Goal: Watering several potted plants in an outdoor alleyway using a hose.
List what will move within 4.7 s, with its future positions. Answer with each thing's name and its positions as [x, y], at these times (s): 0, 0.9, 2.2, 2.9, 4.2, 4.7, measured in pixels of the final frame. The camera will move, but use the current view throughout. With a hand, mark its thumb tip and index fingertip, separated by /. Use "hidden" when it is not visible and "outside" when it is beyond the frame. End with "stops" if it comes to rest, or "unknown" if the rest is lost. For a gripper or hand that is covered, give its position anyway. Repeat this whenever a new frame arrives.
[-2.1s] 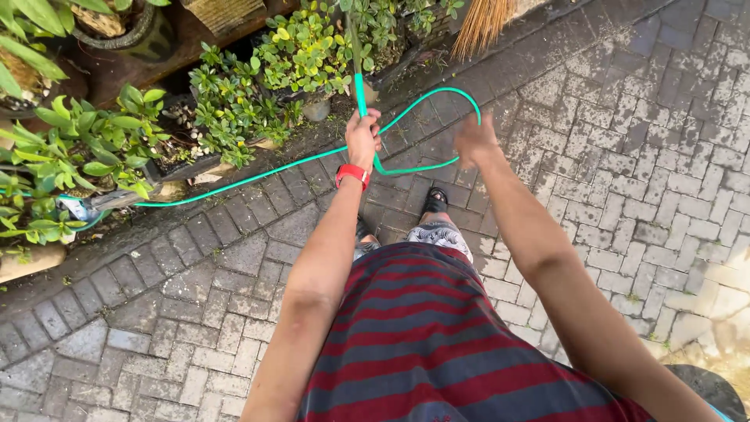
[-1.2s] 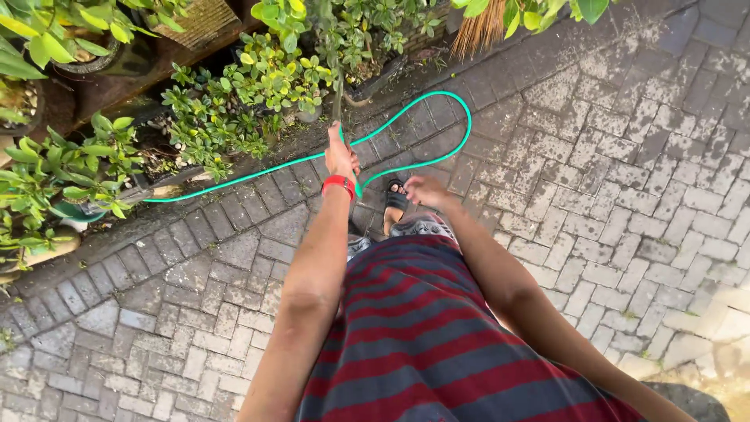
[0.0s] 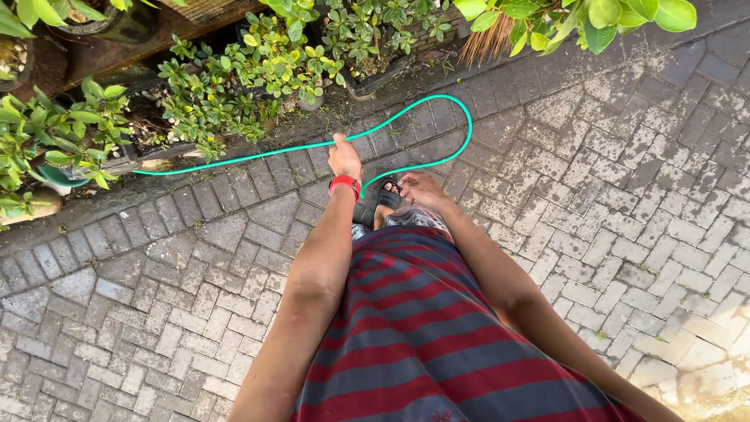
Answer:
green garden hose: [363, 188] [358, 190] [359, 194] [358, 184] [270, 139] [231, 142]
left hand: [337, 133]/[351, 148] [316, 147]/[339, 157] [314, 140]/[336, 149] [297, 136]/[316, 143] [184, 122]/[206, 114] [151, 145]/[166, 138]
right hand: [401, 184]/[399, 186] [412, 189]/[412, 192] [399, 166]/[395, 167] [398, 179]/[397, 185] [346, 149]/[349, 158] [356, 138]/[361, 147]

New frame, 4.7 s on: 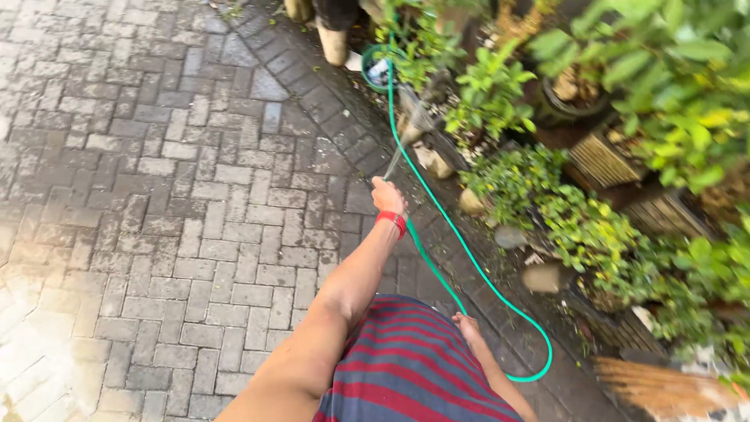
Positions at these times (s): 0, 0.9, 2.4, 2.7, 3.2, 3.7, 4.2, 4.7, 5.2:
green garden hose: [418, 244] [432, 246] [424, 253] [445, 288] [330, 269] [301, 202] [192, 206] [171, 168] [216, 220]
left hand: [377, 177]/[391, 189] [384, 201]/[396, 210] [396, 191]/[412, 200] [451, 212]/[451, 221] [410, 286]/[400, 283] [366, 172]/[357, 184] [124, 74]/[132, 92] [67, 80]/[82, 96] [93, 131]/[121, 144]
right hand: [455, 307]/[449, 313] [449, 255]/[445, 257] [430, 207]/[418, 213] [470, 233]/[457, 227] [394, 306]/[396, 284] [344, 198]/[345, 181] [119, 94]/[133, 93] [66, 97]/[78, 96] [73, 138]/[86, 139]

